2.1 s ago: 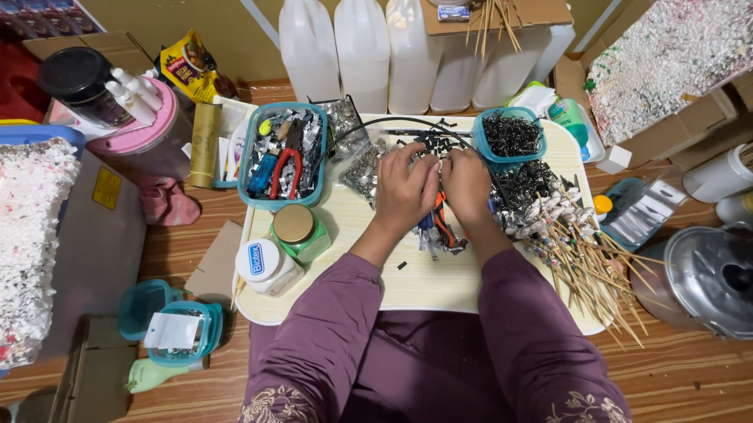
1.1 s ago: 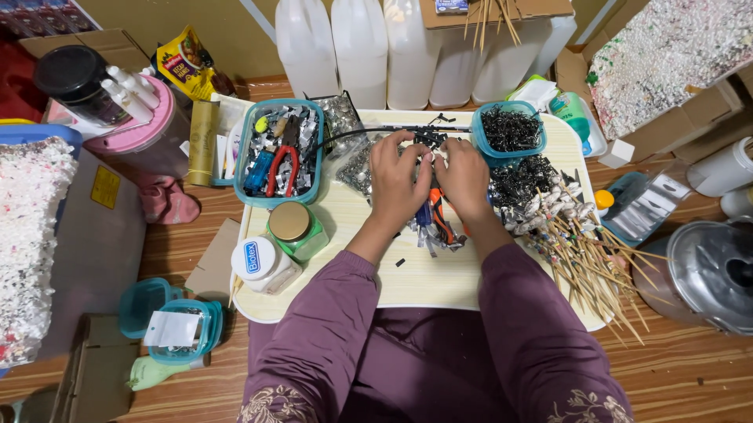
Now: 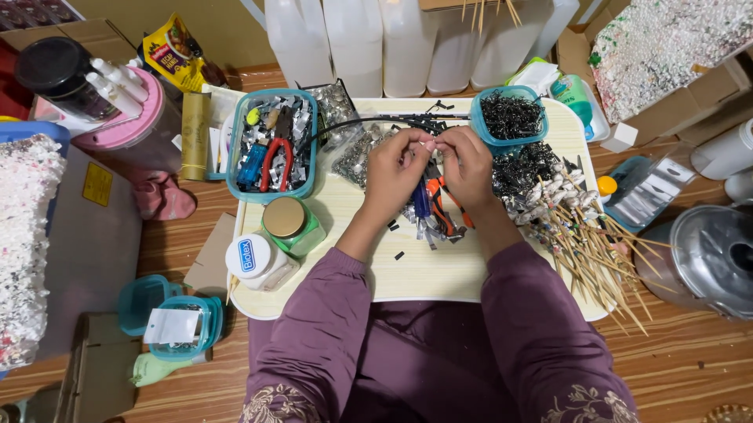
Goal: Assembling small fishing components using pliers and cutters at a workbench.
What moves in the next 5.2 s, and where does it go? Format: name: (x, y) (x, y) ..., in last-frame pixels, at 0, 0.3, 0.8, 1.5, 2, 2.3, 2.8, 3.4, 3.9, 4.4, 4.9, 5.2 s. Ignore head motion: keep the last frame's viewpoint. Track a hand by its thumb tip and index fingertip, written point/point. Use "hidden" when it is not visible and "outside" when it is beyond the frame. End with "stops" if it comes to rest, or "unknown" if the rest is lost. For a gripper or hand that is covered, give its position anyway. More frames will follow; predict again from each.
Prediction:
silver foil strip: hidden hidden hidden hidden hidden hidden hidden (419, 188) (428, 183) stops
small fishing component with black sleeve: (433, 145) (431, 148) (428, 160) (405, 196) (391, 190) (396, 191) (397, 191) (395, 187) (402, 187) (413, 179) (426, 172) (423, 174)
left hand: (432, 146)/(430, 139) (428, 144)/(428, 139) (425, 156)/(424, 153) (404, 200)/(401, 183) (388, 189)/(390, 186) (394, 188)/(394, 186) (395, 188)/(396, 186) (392, 183)/(391, 182) (400, 186)/(399, 182) (410, 177)/(410, 170) (423, 170)/(424, 165) (421, 171)/(421, 166)
right hand: (438, 139)/(434, 139) (438, 145)/(435, 148) (433, 155)/(431, 155) (411, 196)/(408, 196) (420, 198)/(415, 182) (419, 216)/(415, 205) (419, 215)/(415, 213) (427, 193)/(415, 180) (432, 183)/(430, 176) (427, 184)/(429, 176) (429, 181)/(430, 173) (429, 186)/(430, 169)

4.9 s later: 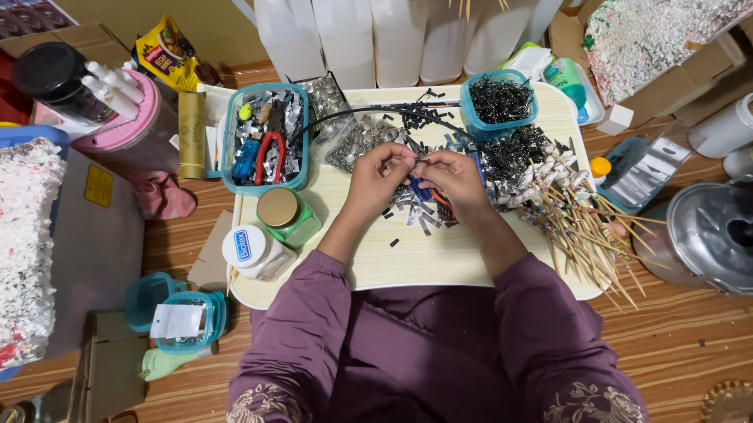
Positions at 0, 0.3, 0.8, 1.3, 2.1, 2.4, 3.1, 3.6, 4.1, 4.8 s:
silver foil strip: (419, 162) (414, 166) (412, 173) (408, 181) (415, 184) stops
small fishing component with black sleeve: (415, 161) (412, 163) (411, 167) (408, 170) (416, 176) (414, 175) stops
left hand: (411, 159)/(412, 154) (410, 160)/(409, 155) (407, 162)/(408, 158) (403, 166)/(405, 163) (413, 173)/(413, 170) (411, 170)/(411, 167) (415, 176)/(414, 171) (416, 174)/(415, 171) (413, 172)/(412, 168) (409, 167)/(408, 163)
right hand: (419, 170)/(420, 163) (418, 175)/(419, 159) (418, 177)/(417, 163) (413, 179)/(414, 171) (425, 181)/(418, 179) stops

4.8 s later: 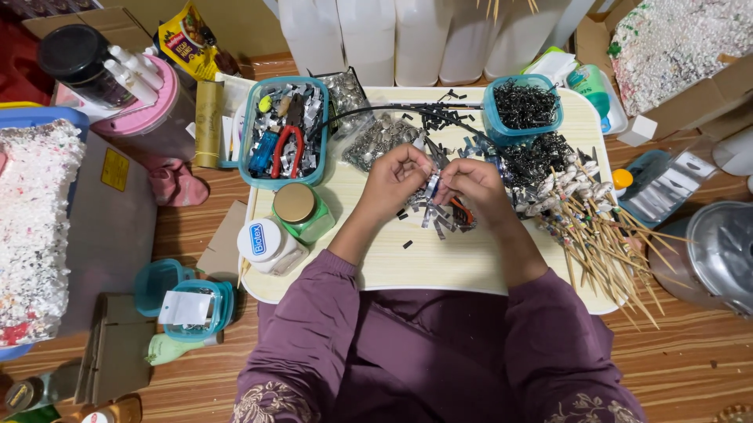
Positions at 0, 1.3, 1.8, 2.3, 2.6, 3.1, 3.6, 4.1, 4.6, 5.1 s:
small translucent glue bottle: (419, 142) (416, 149) (402, 147) (410, 190) (407, 194) (406, 197) stops
silver foil strip: (433, 184) (441, 190) (438, 194) (433, 197) (431, 200) (431, 205) stops
small fishing component with black sleeve: (437, 173) (445, 177) (443, 181) (437, 186) (433, 190) stops
left hand: (429, 169)/(427, 165) (410, 158)/(404, 139) (412, 151)/(408, 145) (424, 196)/(416, 181) (424, 193)/(415, 181) (421, 202)/(414, 189) (419, 204)/(410, 194) stops

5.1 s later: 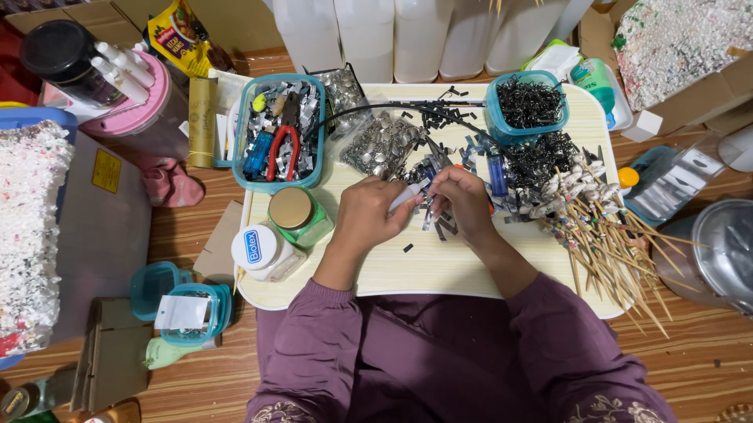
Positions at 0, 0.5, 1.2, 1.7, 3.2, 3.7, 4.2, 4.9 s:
small translucent glue bottle: (405, 196) (402, 193) (392, 173) (412, 147) hidden hidden hidden hidden
silver foil strip: (428, 207) (429, 207) (437, 193) (448, 180) (436, 189) (432, 189) (427, 181) (430, 178)
small fishing component with black sleeve: (429, 189) (430, 188) (438, 176) (450, 166) (437, 176) (435, 180) (425, 173) (429, 173)
left hand: (417, 202)/(409, 191) (416, 198)/(410, 184) (405, 179)/(397, 167) (418, 160)/(410, 145) (429, 175)/(429, 169) (422, 175)/(425, 176) (421, 164)/(421, 165) (427, 169)/(424, 173)
right hand: (434, 185)/(430, 189) (435, 185)/(432, 188) (445, 170)/(440, 173) (454, 164)/(449, 169) (447, 183)/(446, 192) (440, 177)/(438, 190) (435, 183)/(433, 171) (438, 179)/(435, 175)

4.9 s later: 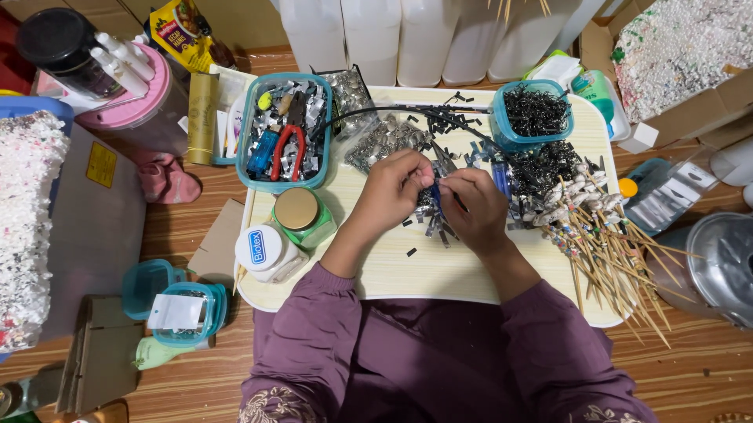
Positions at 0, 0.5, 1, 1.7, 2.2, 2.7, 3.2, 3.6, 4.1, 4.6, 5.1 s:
left hand: (432, 175)/(430, 178) (439, 185)/(437, 194) (436, 178)/(433, 183) (429, 170)/(425, 175) (431, 172)/(428, 177) (436, 178)/(432, 183) (432, 179)/(428, 183) (432, 174)/(430, 180) (438, 176)/(433, 181) (433, 173)/(428, 178) (438, 183)/(434, 192)
right hand: (443, 184)/(440, 180) (449, 184)/(449, 184) (454, 182)/(445, 169) (448, 194)/(441, 179) (440, 182)/(438, 181) (445, 179)/(444, 177) (452, 175)/(446, 165) (437, 182)/(435, 171) (439, 184)/(436, 181) (439, 184)/(437, 171) (447, 188)/(441, 201)

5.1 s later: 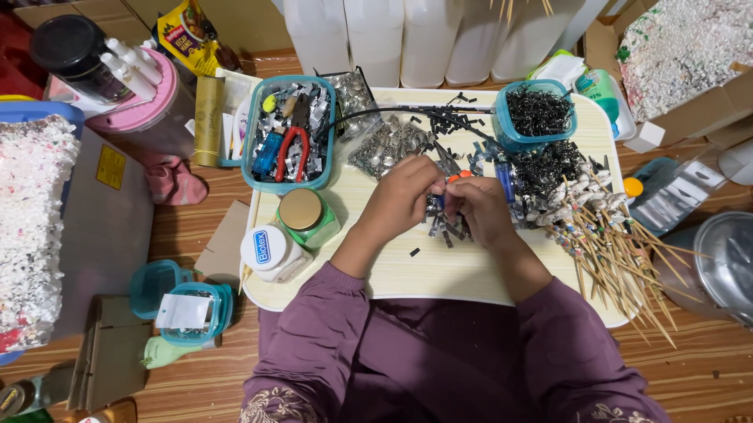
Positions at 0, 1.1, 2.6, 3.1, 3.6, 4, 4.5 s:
dark blue lighter: (439, 201) (439, 201) hidden hidden (444, 210) (445, 189) (451, 187)
small fishing component with black sleeve: (446, 184) (386, 202) (401, 197) (402, 198) (397, 201) (414, 182) (443, 166)
left hand: (441, 182)/(438, 191) (381, 195)/(381, 201) (396, 199)/(393, 203) (394, 198)/(394, 199) (394, 198)/(393, 199) (411, 178)/(411, 176) (442, 160)/(443, 156)
right hand: (451, 187)/(445, 201) (396, 215)/(395, 204) (415, 195)/(411, 189) (412, 201)/(408, 193) (423, 194)/(419, 177) (437, 186)/(453, 184) (435, 195)/(453, 192)

